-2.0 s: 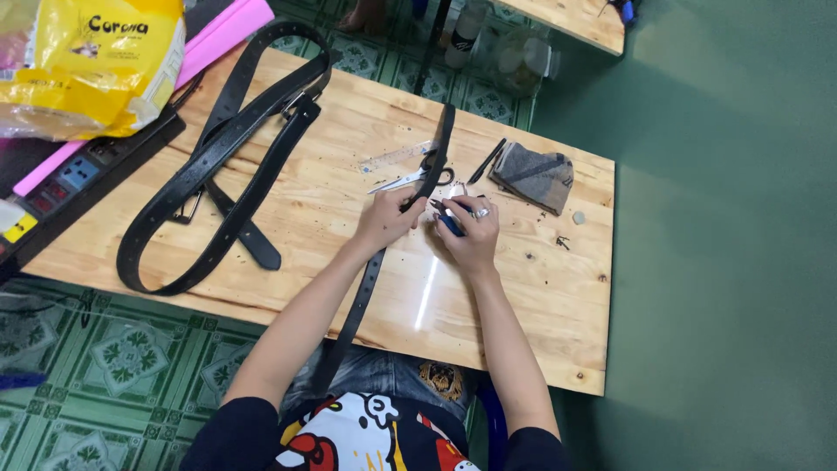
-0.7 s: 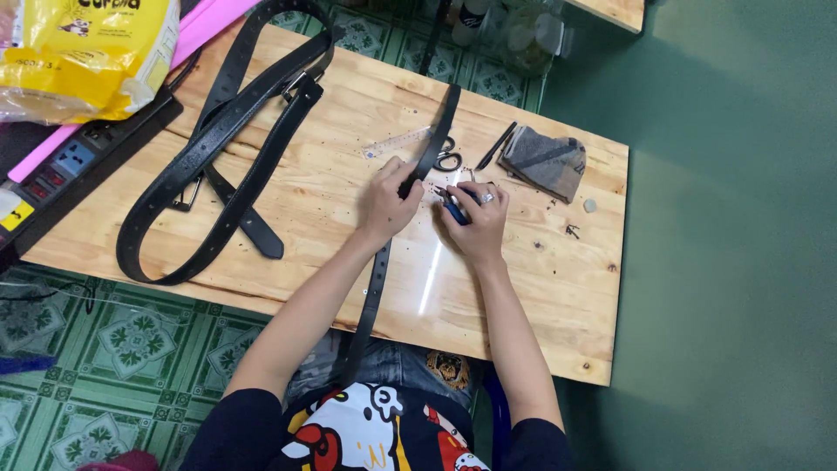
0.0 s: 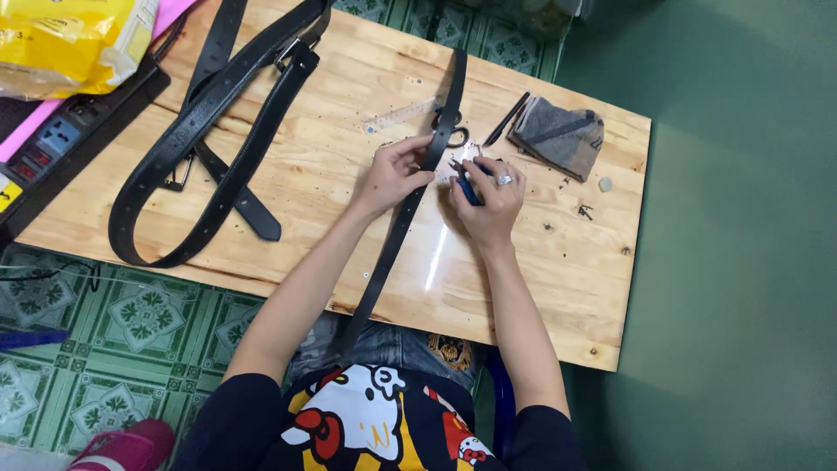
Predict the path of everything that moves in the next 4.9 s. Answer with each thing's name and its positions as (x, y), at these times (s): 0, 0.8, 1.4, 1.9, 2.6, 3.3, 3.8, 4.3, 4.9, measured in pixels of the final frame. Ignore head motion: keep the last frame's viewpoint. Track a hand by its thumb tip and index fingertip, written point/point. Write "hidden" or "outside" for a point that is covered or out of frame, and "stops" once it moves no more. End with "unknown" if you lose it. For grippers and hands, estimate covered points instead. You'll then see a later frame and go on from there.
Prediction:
narrow black leather strap without buckle: (409, 205) (412, 203) (420, 202) (414, 202) (405, 199) (395, 194) stops
blue-handled cutting pliers: (468, 183) (462, 185) (472, 187) (467, 187) (495, 186) (523, 186) stops
small green-handled screwdriver: hidden (481, 163) (481, 163) (481, 163) (481, 163) (456, 172) (450, 181) (449, 186) (451, 193)
left hand: (441, 177)/(436, 139) (441, 182)/(438, 156) (443, 178)/(425, 171) (443, 177)/(441, 148) (424, 168)/(426, 143) (425, 162)/(431, 138) (424, 163)/(435, 146) (423, 165)/(438, 153) (428, 159)/(428, 172)
right hand: (455, 176)/(463, 165) (450, 177)/(454, 168) (459, 174)/(470, 164) (454, 179)/(461, 168) (497, 165)/(507, 162) (464, 180)/(451, 167) (448, 181)/(445, 173) (457, 176)/(444, 173) (460, 178)/(441, 179)

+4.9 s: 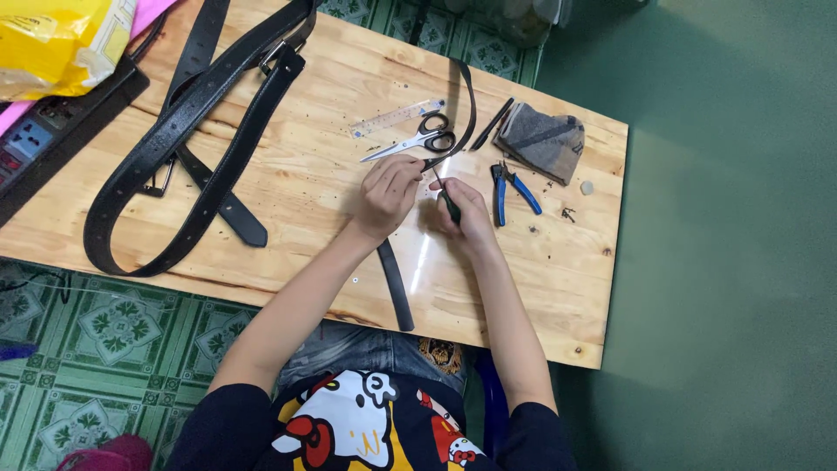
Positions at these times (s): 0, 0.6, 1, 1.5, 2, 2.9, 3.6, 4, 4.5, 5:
left hand: (420, 164)/(421, 177) (423, 165)/(419, 165) (423, 167)/(423, 155) (422, 171)/(425, 158) (419, 170)/(425, 158) (421, 170)/(423, 161) (419, 171)/(414, 159) (415, 169)/(405, 151) (412, 152)/(416, 149) (417, 157)/(419, 150)
right hand: (450, 183)/(432, 183) (445, 182)/(430, 184) (448, 178)/(425, 183) (432, 184)/(436, 183) (433, 183)/(434, 178) (434, 188)/(431, 175) (441, 183)/(443, 174) (436, 189)/(437, 182) stops

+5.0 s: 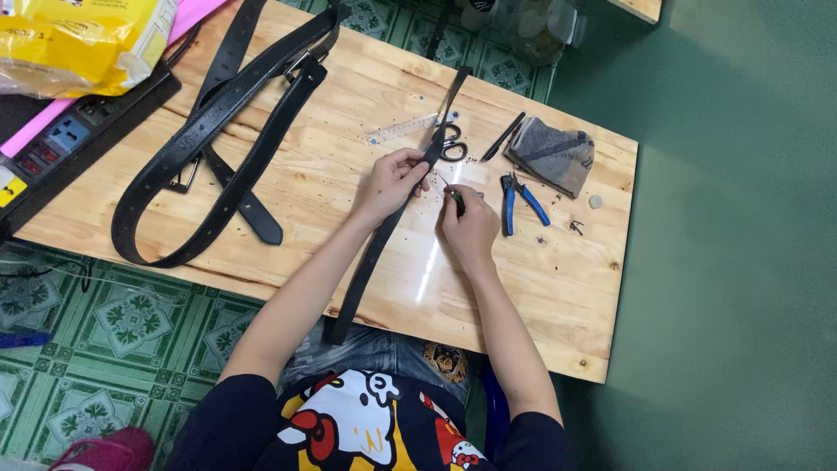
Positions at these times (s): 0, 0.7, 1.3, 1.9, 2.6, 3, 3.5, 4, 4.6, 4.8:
narrow black leather strap without buckle: (398, 209) (401, 206) (396, 211) (409, 210) (421, 214) (421, 216) (425, 213) (407, 215) (401, 213) (402, 210)
left hand: (429, 166)/(430, 160) (427, 177)/(431, 160) (429, 174)/(431, 172) (439, 178)/(440, 175) (447, 183)/(445, 181) (451, 189)/(451, 185) (450, 184)/(450, 179) (440, 178)/(446, 158) (425, 166)/(420, 157) (425, 166)/(423, 160)

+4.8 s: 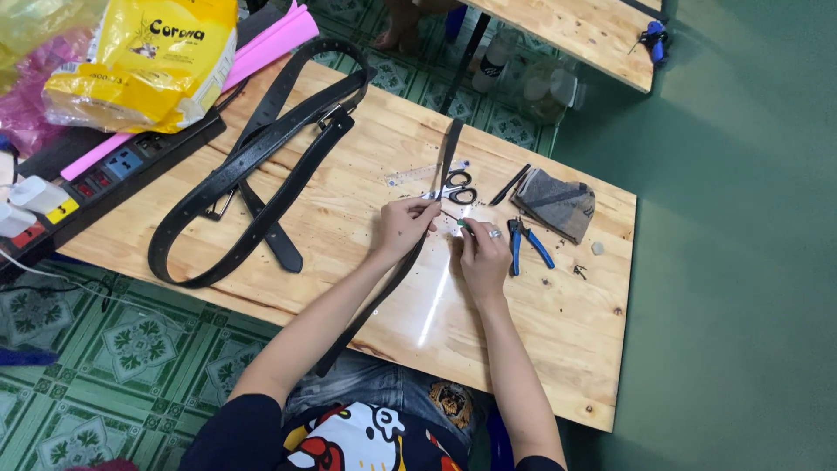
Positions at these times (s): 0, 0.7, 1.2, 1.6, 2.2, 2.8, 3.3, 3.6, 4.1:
small green-handled screwdriver: (462, 224) (459, 230) (464, 231) (463, 234) (467, 236) (466, 230) (465, 236) (468, 240) (471, 244)
right hand: (464, 226)/(464, 219) (464, 232)/(457, 233) (458, 231)/(461, 230) (453, 231)/(461, 231) (462, 227)/(463, 234) (460, 232)/(464, 225) (467, 232)/(454, 241) stops

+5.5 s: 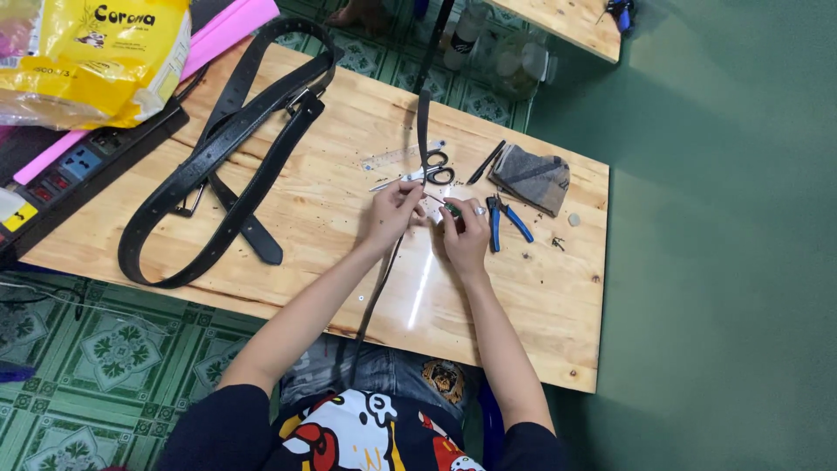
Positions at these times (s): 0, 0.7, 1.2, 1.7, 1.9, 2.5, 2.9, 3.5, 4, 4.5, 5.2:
left hand: (423, 190)/(423, 186) (420, 192)/(422, 191) (422, 195)/(424, 194) (421, 193)/(422, 192) (420, 190)/(423, 188) (421, 190)/(423, 188) (421, 191)/(424, 188) (432, 203)/(434, 198) (425, 186)/(419, 196) (415, 175)/(422, 187) (413, 177)/(427, 173)
right hand: (442, 206)/(443, 200) (440, 210)/(441, 206) (445, 210)/(435, 211) (440, 212)/(434, 219) (435, 214)/(444, 208) (440, 211)/(445, 209) (442, 210)/(440, 216) (436, 213)/(440, 209) (450, 210)/(451, 207) (461, 211)/(458, 205) (490, 219)/(512, 198)

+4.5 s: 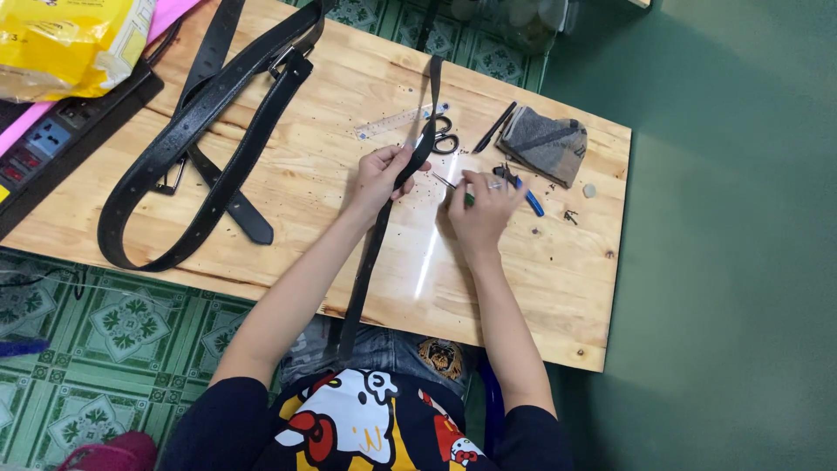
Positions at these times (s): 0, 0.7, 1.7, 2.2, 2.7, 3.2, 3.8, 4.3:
narrow black leather strap without buckle: (387, 205) (387, 208) (383, 207) (383, 206) (378, 205) (334, 166) (378, 189) (382, 189)
left hand: (410, 144)/(418, 157) (408, 147)/(425, 142) (409, 155)/(415, 159) (407, 152)/(419, 151) (405, 145)/(407, 153) (300, 115)/(297, 101) (378, 128)/(376, 101) (392, 145)/(377, 104)
right hand: (461, 184)/(459, 177) (494, 191)/(518, 167) (480, 180)/(477, 171) (481, 169)/(483, 175) (447, 186)/(451, 185) (423, 152)/(413, 146) (399, 128)/(398, 110) (407, 120)/(407, 106)

